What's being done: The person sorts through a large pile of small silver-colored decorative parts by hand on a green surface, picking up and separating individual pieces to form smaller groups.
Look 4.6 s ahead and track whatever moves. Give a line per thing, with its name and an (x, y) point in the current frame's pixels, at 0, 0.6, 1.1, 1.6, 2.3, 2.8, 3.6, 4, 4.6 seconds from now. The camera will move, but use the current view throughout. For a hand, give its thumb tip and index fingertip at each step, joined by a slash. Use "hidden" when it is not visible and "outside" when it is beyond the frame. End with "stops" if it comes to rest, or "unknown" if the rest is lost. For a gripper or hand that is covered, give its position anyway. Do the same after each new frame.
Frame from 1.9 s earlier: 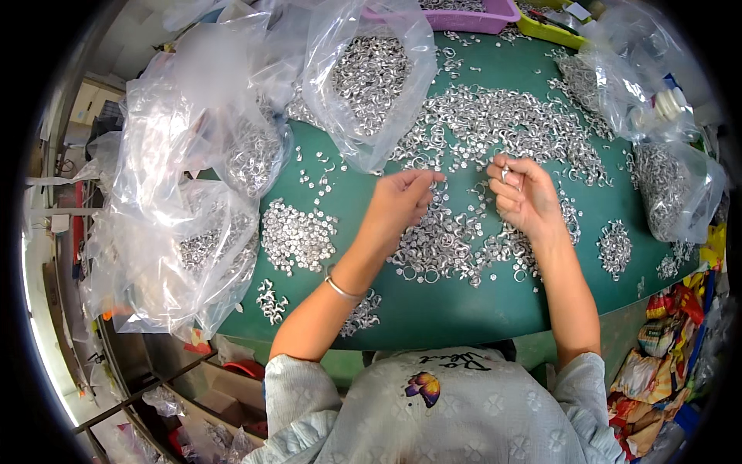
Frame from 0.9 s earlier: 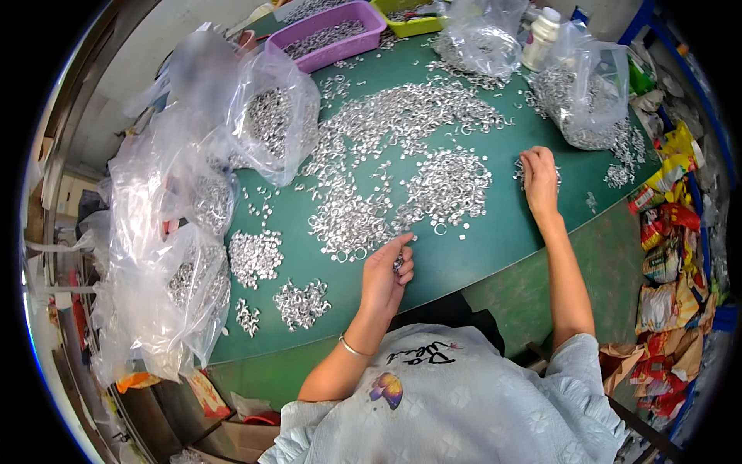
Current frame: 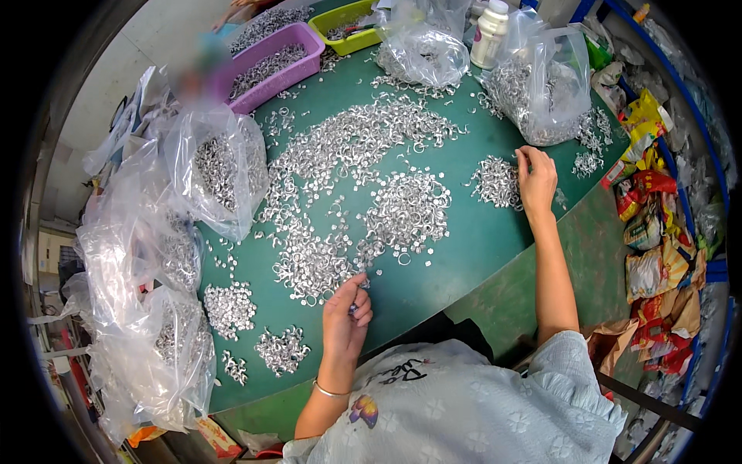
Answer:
handful of small silver parts: (352, 309) (362, 313) (322, 319) hidden hidden hidden hidden hidden hidden
left hand: (351, 284)/(363, 276) (357, 284)/(374, 284) (312, 296)/(322, 285) (310, 272)/(321, 266) (284, 261)/(284, 249) (337, 258)/(343, 243) (350, 287)/(352, 257) (353, 297)/(363, 267) (362, 295)/(365, 280)
right hand: (519, 151)/(522, 151) (378, 273)/(376, 259) (381, 255)/(368, 242) (349, 241)/(336, 227) (339, 241)/(325, 221) (335, 197)/(333, 158) (415, 233)/(394, 218) (395, 260)/(377, 242) (405, 247)/(401, 237)

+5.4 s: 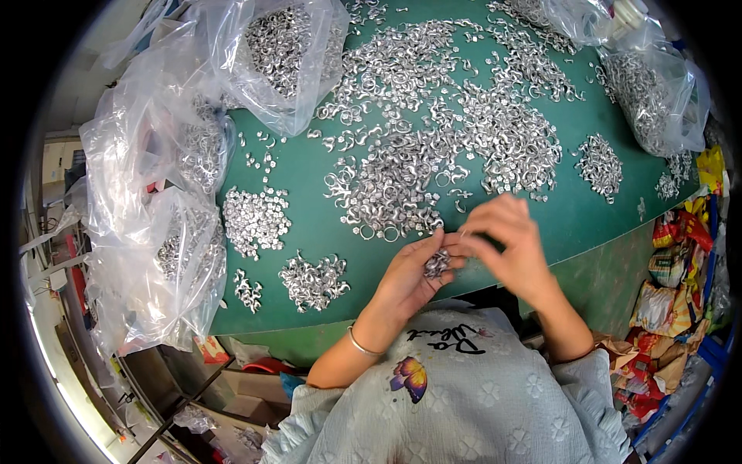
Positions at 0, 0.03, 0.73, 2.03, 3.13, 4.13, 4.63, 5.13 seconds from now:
handful of small silver parts: (437, 263) (440, 262) (429, 261) (427, 285) hidden (431, 260) (442, 265) (410, 283)
left hand: (440, 227)/(458, 236) (442, 227)/(460, 237) (454, 250)/(455, 248) (436, 247)/(448, 260) (400, 254)/(413, 247) (420, 239)/(443, 231) (431, 236)/(455, 241) (412, 256)/(429, 256)
right hand: (468, 237)/(472, 229) (467, 241)/(471, 233) (469, 191)/(471, 187) (495, 220)/(491, 202) (438, 225)/(440, 211) (452, 263)/(427, 227) (455, 259)/(441, 233) (434, 215)/(438, 204)

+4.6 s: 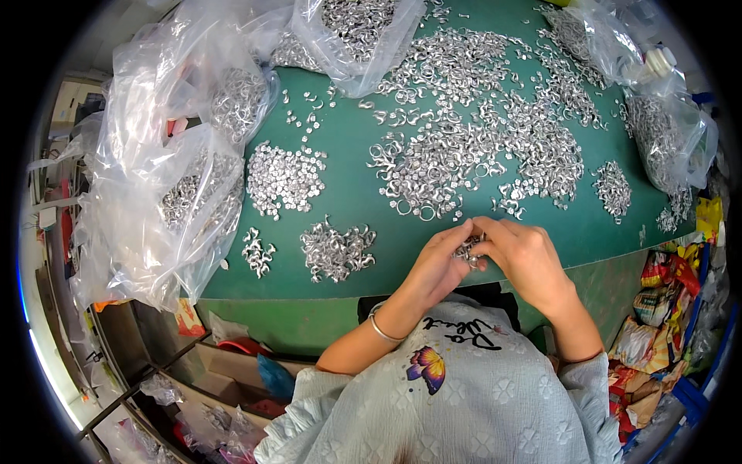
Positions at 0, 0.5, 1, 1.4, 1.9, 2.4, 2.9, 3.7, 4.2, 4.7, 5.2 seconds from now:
handful of small silver parts: (470, 251) (434, 266) (424, 264) hidden hidden hidden hidden hidden hidden hidden hidden
thin silver ring: (403, 206) (403, 206) (403, 206) (403, 206) (403, 206) (411, 219) stops
left hand: (463, 222)/(484, 230) (442, 239)/(456, 242) (423, 236)/(437, 229) (417, 236)/(434, 237) (411, 234)/(416, 220) (411, 236)/(406, 215) (413, 216)/(408, 207) (416, 226)/(407, 219) (412, 225)/(404, 217) (409, 215)/(401, 205) (413, 199)/(403, 196)
right hand: (485, 245)/(477, 218) (464, 205)/(470, 194) (476, 216)/(470, 200) (433, 211)/(435, 190) (457, 198)/(456, 187) (428, 202)/(432, 191) (447, 204)/(449, 196) (468, 204)/(459, 193) (452, 205)/(447, 190) (431, 198)/(434, 190) (458, 183)/(448, 188)

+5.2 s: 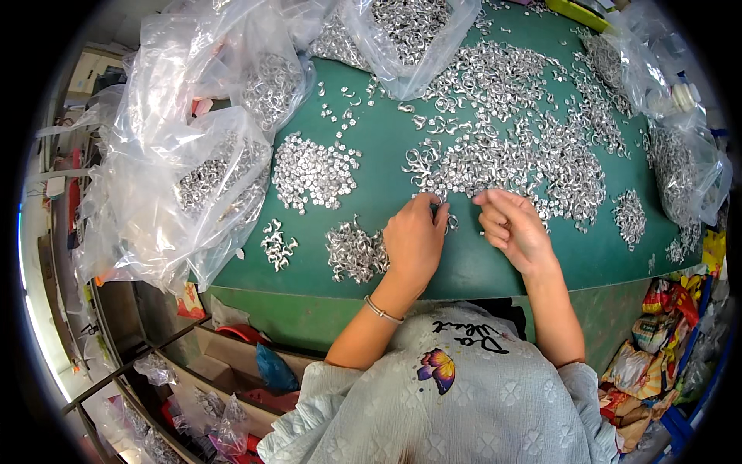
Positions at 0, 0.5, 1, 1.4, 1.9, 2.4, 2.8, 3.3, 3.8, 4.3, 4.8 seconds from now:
left hand: (443, 207)/(433, 204) (432, 210)/(429, 206) (422, 223)/(419, 213) (411, 203)/(405, 191) (416, 212)/(412, 200) (416, 213)/(406, 198) (405, 201)/(398, 183) (423, 198)/(424, 180) (439, 189)/(438, 170) (481, 205)/(485, 186) (468, 242)/(478, 224)
right hand: (491, 197)/(480, 201) (470, 207)/(466, 198) (463, 199)/(458, 193) (475, 209)/(472, 193) (451, 187)/(457, 173) (433, 194)/(439, 181) (405, 200)/(411, 190) (681, 248)/(675, 242) (701, 246)/(702, 240) (510, 217)/(518, 192) (546, 187)/(551, 172)

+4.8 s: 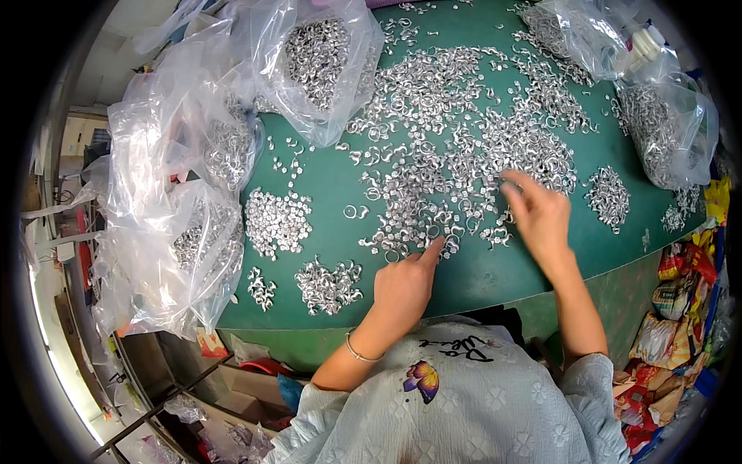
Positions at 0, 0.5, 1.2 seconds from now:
left hand: (429, 260)/(437, 241) (435, 240)/(436, 227) (422, 241)/(432, 237)
right hand: (501, 189)/(503, 173) (472, 215)/(469, 203) (455, 208)/(455, 200)

